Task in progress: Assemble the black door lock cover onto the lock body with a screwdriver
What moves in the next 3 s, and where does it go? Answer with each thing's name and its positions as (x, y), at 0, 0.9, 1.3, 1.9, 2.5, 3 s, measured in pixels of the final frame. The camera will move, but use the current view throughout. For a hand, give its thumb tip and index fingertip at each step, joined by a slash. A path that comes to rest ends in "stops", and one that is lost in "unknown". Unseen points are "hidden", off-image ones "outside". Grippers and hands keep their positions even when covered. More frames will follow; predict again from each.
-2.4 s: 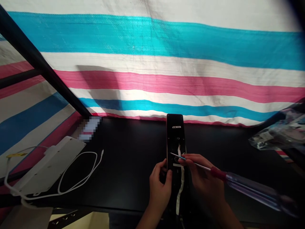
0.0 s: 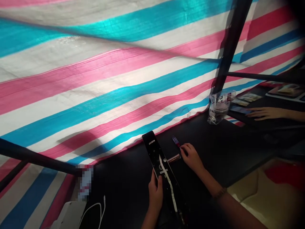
left hand: (160, 174)/(157, 165) (153, 166)/(158, 162) (166, 171)/(163, 163) (167, 168)/(162, 154) (166, 168)/(162, 156) (166, 167)/(164, 158)
right hand: (182, 149)/(180, 148) (176, 160)/(172, 156) (175, 161)/(173, 157) (174, 162)/(171, 155) (172, 162)/(171, 157) (171, 162)/(171, 158)

